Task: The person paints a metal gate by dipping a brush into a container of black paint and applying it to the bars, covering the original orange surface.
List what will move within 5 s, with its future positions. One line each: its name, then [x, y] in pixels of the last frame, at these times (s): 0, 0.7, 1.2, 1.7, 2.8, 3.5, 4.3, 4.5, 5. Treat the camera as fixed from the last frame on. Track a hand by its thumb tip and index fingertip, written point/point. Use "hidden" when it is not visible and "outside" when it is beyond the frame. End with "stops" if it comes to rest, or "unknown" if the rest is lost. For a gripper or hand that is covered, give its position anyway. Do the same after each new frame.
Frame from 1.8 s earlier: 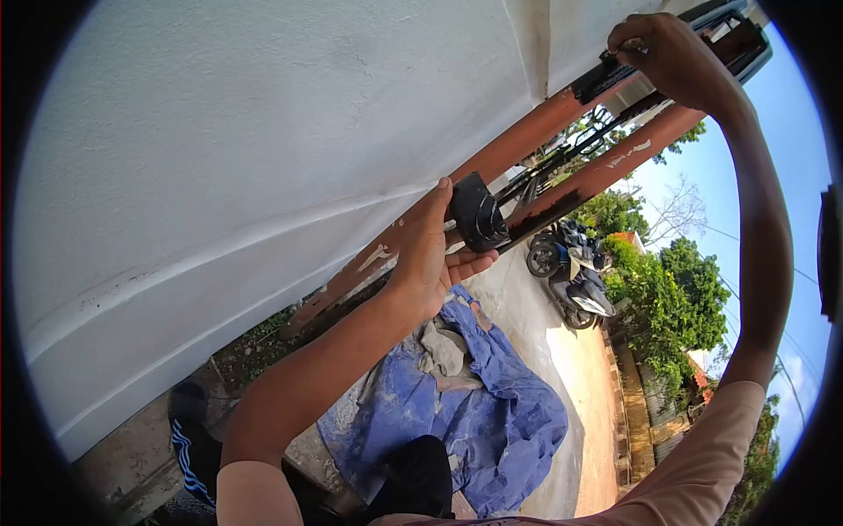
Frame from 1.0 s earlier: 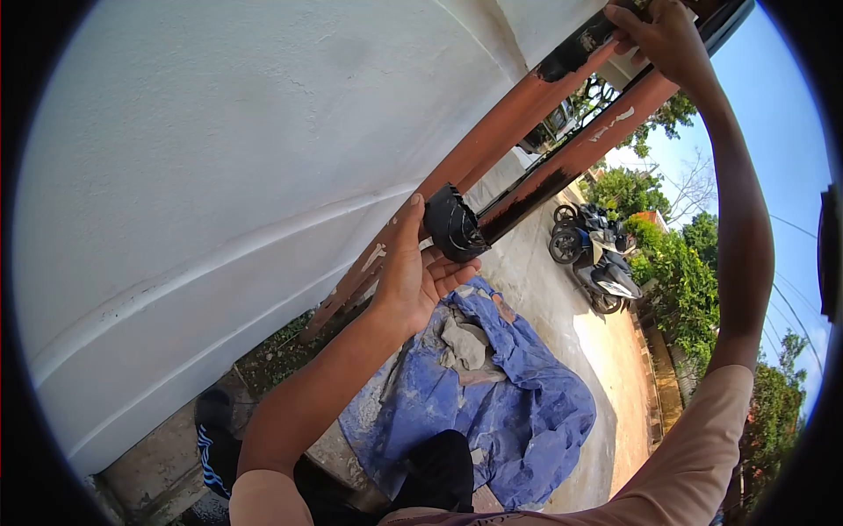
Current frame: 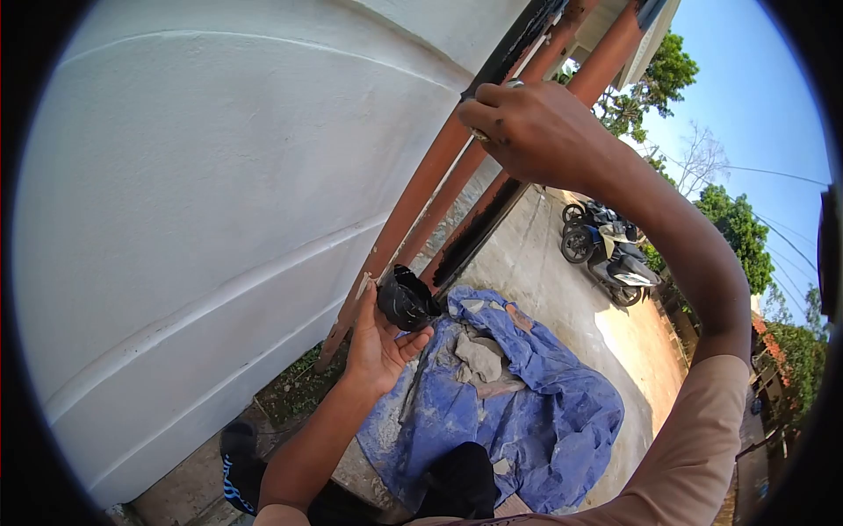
black paint cup: [407, 299] [394, 326] [384, 329] [383, 330] [376, 330] [378, 330] [383, 333] stops
paintbrush: [485, 105] [598, 54] [588, 47] [556, 18] [522, 104] [547, 92] [540, 87] [547, 54] [490, 60]
left hand: [366, 281]/[415, 297] [352, 310]/[400, 323] [345, 313]/[391, 325] [343, 314]/[388, 326] [338, 315]/[385, 330] [341, 316]/[385, 329] [347, 319]/[389, 334] stops
right hand: [492, 119]/[484, 113] [589, 67]/[590, 50] [583, 54]/[585, 41] outside/[587, 10] [526, 123]/[514, 100] [545, 109]/[550, 94] [541, 87]/[536, 73] [558, 55]/[552, 49] [525, 28]/[527, 24]

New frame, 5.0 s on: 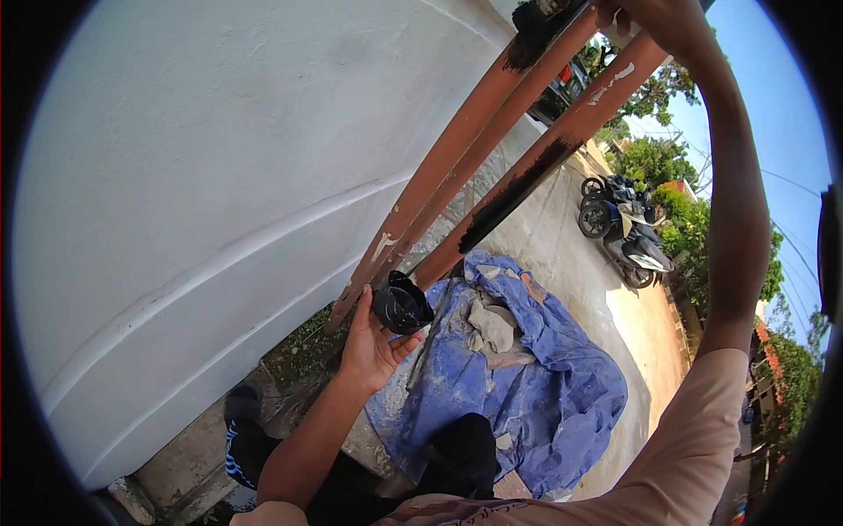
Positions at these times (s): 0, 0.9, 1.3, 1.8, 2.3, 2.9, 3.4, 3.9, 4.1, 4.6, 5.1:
black paint cup: [402, 304] [399, 302] [391, 298] [386, 292] [387, 288] [414, 285] [383, 281] [389, 284] [390, 286] [383, 286] [383, 290]
paintbrush: [551, 7] hidden [584, 171] [446, 269] [452, 303] [505, 254] [491, 221] [514, 142] [527, 140] [499, 224] [607, 179]
left hand: [362, 285]/[409, 304] [360, 282]/[407, 296] [349, 283]/[399, 296] [339, 277]/[393, 286] [342, 274]/[395, 285] [374, 272]/[419, 283] [342, 269]/[389, 280] [351, 274]/[394, 284] [352, 272]/[397, 285] [344, 273]/[390, 284] [343, 276]/[389, 287]

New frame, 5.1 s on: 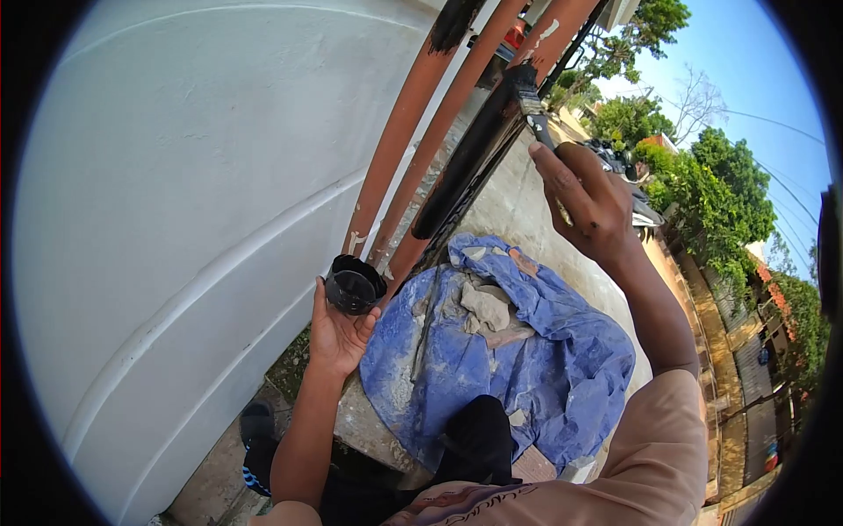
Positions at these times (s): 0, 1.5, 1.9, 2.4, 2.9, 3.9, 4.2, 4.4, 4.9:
black paint cup: [354, 285] [360, 291] [401, 298] [475, 285] [554, 198] [511, 168] [477, 192] [476, 198] [455, 205]
paintbrush: [543, 138] [603, 138] [610, 231] [563, 253] [665, 194] [622, 53] [637, 33] [561, 8] outside
left hand: [315, 279]/[360, 282] [323, 282]/[367, 289] [368, 285]/[414, 288] [433, 272]/[485, 273] [515, 181]/[556, 189] [464, 154]/[512, 164] [423, 184]/[479, 188] [418, 190]/[478, 195] [402, 197]/[458, 203]
right hand: [558, 180]/[538, 148] [601, 163]/[609, 141] [620, 236]/[619, 219] [563, 257]/[561, 250] [668, 196]/[662, 188] [625, 59]/[614, 50] [655, 33]/[640, 20] outside outside

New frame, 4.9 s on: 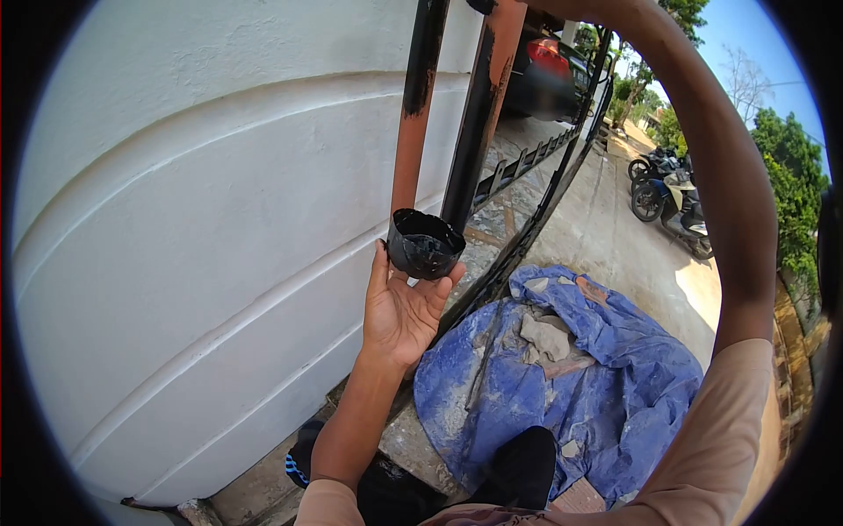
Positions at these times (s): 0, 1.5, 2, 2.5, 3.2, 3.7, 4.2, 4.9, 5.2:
black paint cup: [424, 245] [425, 284] [427, 293] [424, 295] [418, 304] [424, 299] [420, 303] [373, 321] [373, 324]
paintbrush: [482, 5] [524, 179] [524, 231] [549, 185] [539, 211] [583, 115] [548, 118] [458, 284] [432, 283]
left hand: [377, 242]/[429, 242] [379, 283]/[438, 278] [389, 292]/[442, 281] [392, 296]/[440, 286] [388, 306]/[434, 297] [383, 301]/[438, 290] [375, 302]/[433, 294] [334, 324]/[382, 315] [334, 326]/[380, 319]
right hand: outside [523, 203]/[527, 182] [521, 243]/[531, 225] [547, 201]/[549, 187] [536, 223]/[540, 210] [573, 132]/[585, 115] [547, 140]/[552, 120] [463, 290]/[458, 281] [433, 285]/[433, 277]

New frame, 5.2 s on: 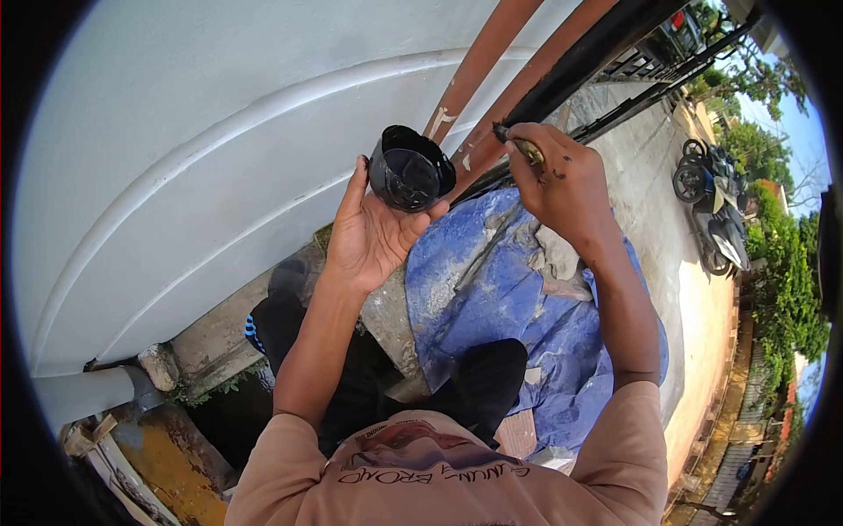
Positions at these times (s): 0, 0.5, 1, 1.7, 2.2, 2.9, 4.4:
black paint cup: [411, 170] [421, 176] [566, 65] hidden hidden hidden hidden
paintbrush: [519, 143] [594, 34] hidden hidden hidden hidden hidden
left hand: [355, 158]/[423, 166] [365, 162]/[429, 168] [484, 7]/[580, 52] unknown
right hand: [520, 147]/[523, 137] [586, 22]/[587, 20] unknown

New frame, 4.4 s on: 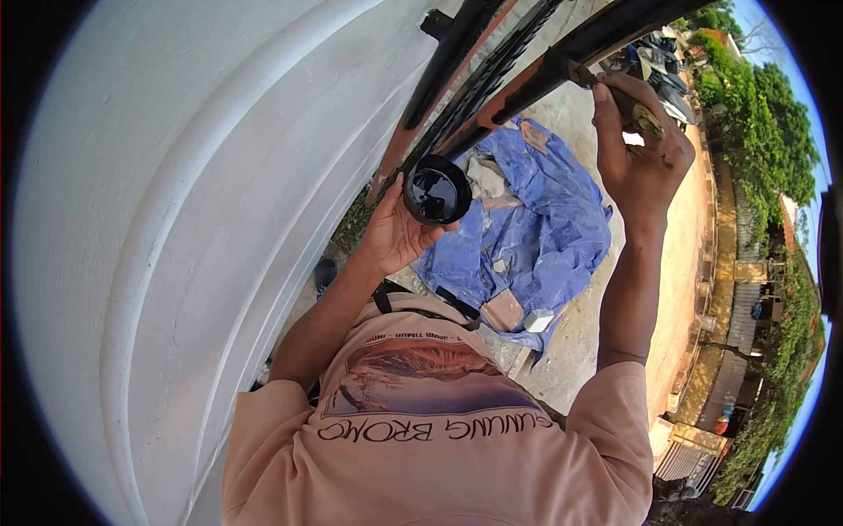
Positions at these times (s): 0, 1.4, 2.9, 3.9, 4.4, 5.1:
black paint cup: [437, 191] [453, 201] [481, 178] [429, 179] [432, 181] [432, 189]
paintbrush: [611, 95] [541, 160] [573, 226] [548, 150] [537, 164] [515, 162]
left hand: [396, 173]/[445, 182] [447, 200]/[473, 192] [458, 165]/[496, 176] [419, 174]/[449, 174] [422, 176]/[451, 173] [425, 185]/[453, 180]
right hand: [598, 91]/[604, 81] [547, 156]/[538, 157] [571, 236]/[568, 226] [562, 172]/[552, 157] [542, 168]/[536, 163] [522, 160]/[515, 161]

